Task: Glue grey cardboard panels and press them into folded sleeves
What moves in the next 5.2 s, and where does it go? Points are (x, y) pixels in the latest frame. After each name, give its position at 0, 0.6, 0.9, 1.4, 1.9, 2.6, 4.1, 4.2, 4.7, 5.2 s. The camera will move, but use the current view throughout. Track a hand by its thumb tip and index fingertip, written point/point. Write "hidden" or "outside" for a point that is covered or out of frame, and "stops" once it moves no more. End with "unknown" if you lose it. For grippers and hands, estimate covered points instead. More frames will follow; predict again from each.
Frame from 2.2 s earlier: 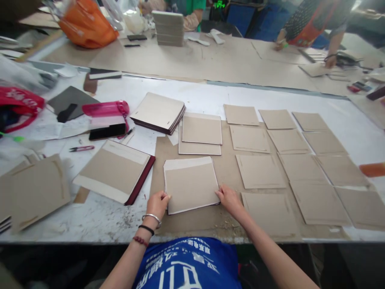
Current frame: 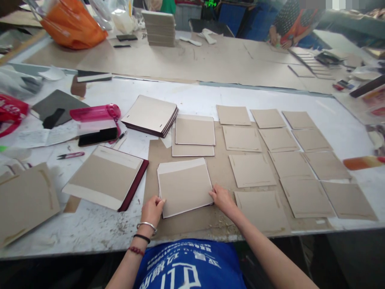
grey panel on white backing board: (185, 188) (186, 186) (186, 186) (184, 185) (184, 184) (182, 191) (212, 120) (206, 118) (192, 118) (193, 118)
left hand: (163, 199)/(161, 206) (177, 201)/(181, 191) (184, 198)/(181, 184) (184, 198)/(180, 183) (178, 196)/(174, 182) (160, 189)/(157, 187) (172, 142)/(168, 138) (167, 136)/(165, 126) (158, 126)/(160, 118) (174, 140)/(174, 130)
right hand: (211, 193)/(212, 194) (212, 193)/(212, 195) (212, 193)/(212, 195) (207, 185)/(208, 185) (195, 182)/(193, 170) (205, 177)/(208, 179) (228, 124)/(227, 125) (220, 119)/(220, 119) (206, 117)/(205, 119) (205, 117)/(204, 119)

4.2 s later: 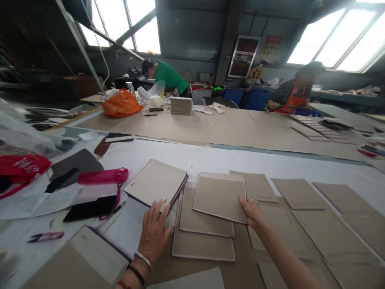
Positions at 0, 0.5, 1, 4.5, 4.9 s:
grey panel on white backing board: (220, 197) (204, 192) stops
white slotted backing board: (192, 281) (192, 281) (192, 281) outside outside
left hand: (169, 222)/(169, 206) (162, 200)/(166, 189) (177, 225)/(179, 209) unknown
right hand: (238, 196)/(238, 197) (220, 190)/(218, 191) (219, 191)/(217, 191) outside outside

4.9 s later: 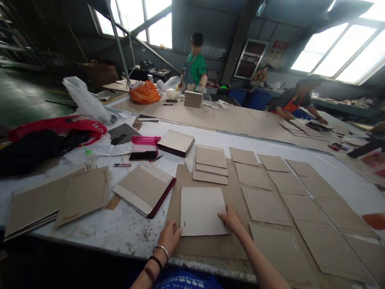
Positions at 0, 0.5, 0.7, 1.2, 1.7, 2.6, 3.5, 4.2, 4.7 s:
grey cardboard panel: (85, 194) (85, 194) (85, 194) (85, 194) (85, 191) (128, 170) (204, 210) (203, 217) (203, 218)
left hand: (178, 228)/(177, 225) (178, 232)/(179, 231) (160, 223)/(157, 223) (115, 214)/(112, 216) (90, 208)/(86, 208) (127, 181)/(131, 190) (180, 226)/(180, 229) (180, 229)/(179, 236) (179, 230)/(177, 236)
right hand: (221, 213)/(225, 209) (212, 199)/(212, 202) (185, 183)/(183, 184) (173, 176)/(173, 176) (112, 171)/(111, 172) (153, 167)/(151, 171) (227, 222)/(230, 230) (227, 229)/(228, 235) (226, 231)/(227, 234)

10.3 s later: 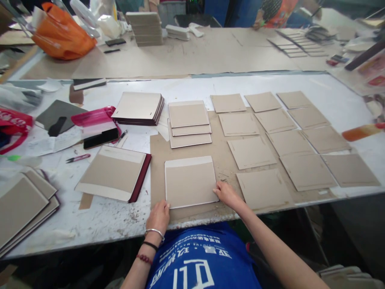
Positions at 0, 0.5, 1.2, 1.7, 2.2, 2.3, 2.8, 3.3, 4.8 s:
grey cardboard panel: (191, 185) (192, 184) (192, 184) (192, 183) (191, 183) (191, 183) (192, 182) (191, 183) (194, 153)
white slotted backing board: (191, 181) (192, 180) (192, 181) (192, 180) (191, 180) (191, 180) (192, 180) (191, 181) (195, 154)
left hand: (168, 204)/(169, 209) (169, 204)/(169, 209) (167, 205)/(173, 193) (181, 196)/(180, 195) (192, 190)/(189, 176) unknown
right hand: (217, 190)/(218, 192) (216, 190)/(217, 191) (216, 190)/(217, 192) (216, 190)/(217, 190) (216, 190)/(217, 191) (216, 190)/(217, 190) (207, 177)/(210, 170) (198, 179)/(199, 164) (202, 141)/(194, 141)

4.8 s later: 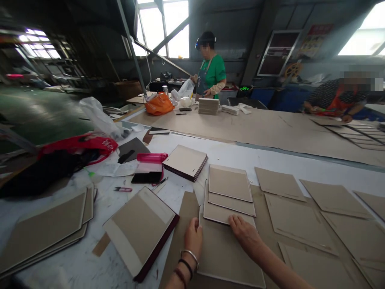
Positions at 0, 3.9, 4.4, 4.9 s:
grey cardboard panel: (229, 245) (220, 224) stops
right hand: (239, 226)/(229, 219) outside outside unknown

